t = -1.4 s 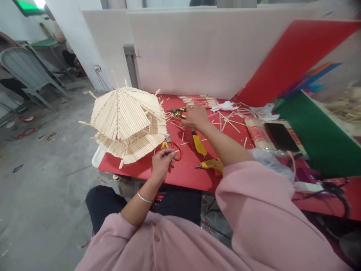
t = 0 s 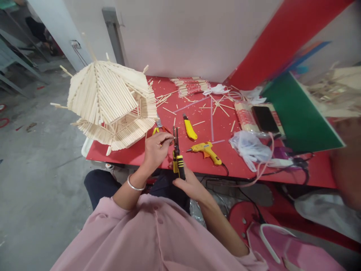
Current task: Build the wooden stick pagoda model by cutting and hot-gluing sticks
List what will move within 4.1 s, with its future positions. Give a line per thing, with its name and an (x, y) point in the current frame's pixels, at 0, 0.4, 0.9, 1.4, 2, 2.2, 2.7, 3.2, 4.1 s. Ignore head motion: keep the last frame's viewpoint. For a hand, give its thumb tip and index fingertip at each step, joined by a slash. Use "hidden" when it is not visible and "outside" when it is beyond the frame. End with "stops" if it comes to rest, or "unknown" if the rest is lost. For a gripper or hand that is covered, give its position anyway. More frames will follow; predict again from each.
black and yellow cutting pliers: (178, 156) (177, 157) (176, 159) (176, 162) (171, 157) (173, 157) (172, 155) (172, 156) (176, 113)
short wooden stick: (173, 138) (173, 139) (170, 139) hidden hidden hidden hidden hidden (159, 138)
left hand: (171, 138)/(176, 141) (171, 139)/(174, 141) (172, 138)/(169, 146) (169, 137)/(167, 147) (166, 133)/(165, 146) (167, 132)/(166, 145) (168, 131)/(164, 145) (168, 131)/(163, 145) (161, 139)/(157, 139)
right hand: (174, 181)/(169, 165) (174, 180)/(168, 161) (173, 182)/(169, 162) (172, 177)/(171, 160) (169, 177)/(169, 156) (170, 177)/(169, 157) (169, 176)/(167, 154) (169, 179)/(164, 165) (160, 134)/(164, 126)

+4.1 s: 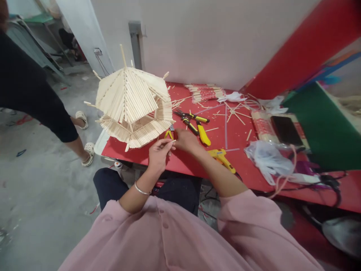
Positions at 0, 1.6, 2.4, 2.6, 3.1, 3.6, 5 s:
scissors with yellow and red handles: (171, 132) (194, 153) (194, 159) (191, 161) (188, 166) (186, 163) (198, 152)
short wooden stick: (173, 141) (176, 137) (189, 143) (188, 144) (186, 147) (183, 147) hidden
left hand: (175, 142)/(171, 141) (177, 137)/(174, 139) (188, 142)/(186, 145) (187, 141)/(183, 149) (184, 141)/(180, 155) (183, 142)/(177, 155) unknown
right hand: (172, 137)/(177, 129) (184, 156)/(187, 145) (181, 161)/(181, 154) (180, 163)/(180, 159) (181, 169)/(177, 160) (181, 168)/(178, 158) (186, 150)/(185, 147)

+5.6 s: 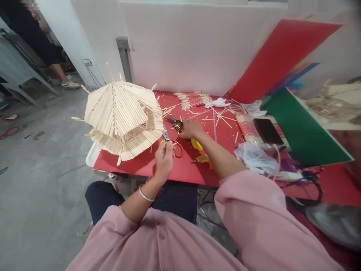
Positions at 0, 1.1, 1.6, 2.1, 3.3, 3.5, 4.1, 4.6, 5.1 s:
black and yellow cutting pliers: (178, 124) (188, 158) (186, 160) (188, 163) (186, 169) (186, 168) (175, 130) (175, 139) (175, 139)
yellow hot glue gun: (203, 160) (203, 160) (203, 160) (203, 160) (203, 160) (203, 160) (203, 160) (203, 160) (225, 130)
short wooden stick: hidden (180, 135) (180, 136) (184, 137) (183, 143) (182, 143) (182, 154) (181, 173) (112, 146)
left hand: (171, 140)/(172, 150) (180, 130)/(174, 143) (181, 133)/(174, 146) (184, 131)/(180, 146) (179, 137)/(187, 145) (177, 139)/(186, 143) (173, 149)/(174, 145) (180, 173)/(179, 172) (114, 152)/(107, 152)
right hand: (178, 135)/(183, 120) (184, 176)/(182, 171) (183, 178)/(179, 172) (184, 183)/(180, 175) (180, 185)/(180, 180) (179, 186)/(179, 182) (174, 133)/(181, 125) (218, 172)/(218, 171) (201, 152)/(216, 147)

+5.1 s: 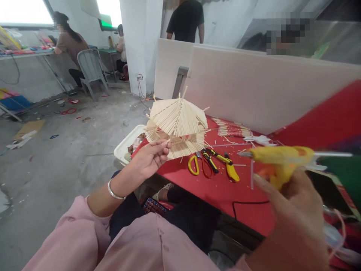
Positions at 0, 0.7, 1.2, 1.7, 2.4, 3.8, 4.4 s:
yellow hot glue gun: (282, 160) (209, 119) (202, 117) stops
left hand: (167, 146)/(166, 144) (169, 146)/(167, 140) (169, 146)/(167, 142) (169, 145)/(167, 139) (175, 140)/(171, 136) (178, 136)/(170, 133) (175, 139)/(171, 133)
right hand: (250, 171)/(266, 173) (208, 126)/(219, 117) (206, 124)/(214, 114) (206, 123)/(213, 115) (209, 122)/(213, 115) (210, 125)/(214, 118) (207, 124)/(211, 117)

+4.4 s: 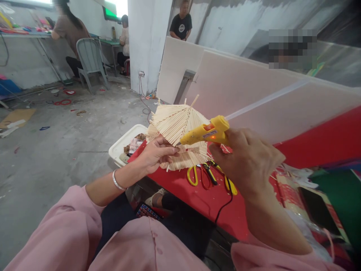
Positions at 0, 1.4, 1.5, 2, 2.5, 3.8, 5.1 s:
right hand: (216, 139)/(221, 131) (223, 136)/(224, 132) (221, 137)/(224, 132) (221, 136)/(226, 131) (221, 138)/(225, 132) (221, 139)/(223, 134) (218, 139)/(224, 131)

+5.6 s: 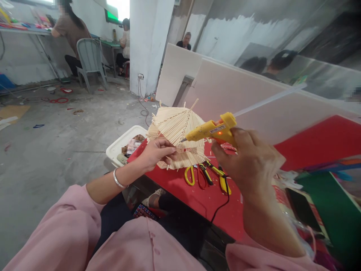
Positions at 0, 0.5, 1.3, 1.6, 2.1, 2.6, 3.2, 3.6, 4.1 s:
yellow hot glue gun: (216, 131) (213, 131) (212, 130) (213, 129) (214, 127) (215, 125) (216, 122) (217, 121) (218, 118)
right hand: (217, 137)/(226, 128) (218, 139)/(223, 128) (219, 136)/(225, 128) (220, 135)/(226, 127) (221, 136)/(221, 124) (223, 133)/(223, 123) (224, 130)/(225, 120) (225, 129)/(226, 119) (224, 125)/(230, 115)

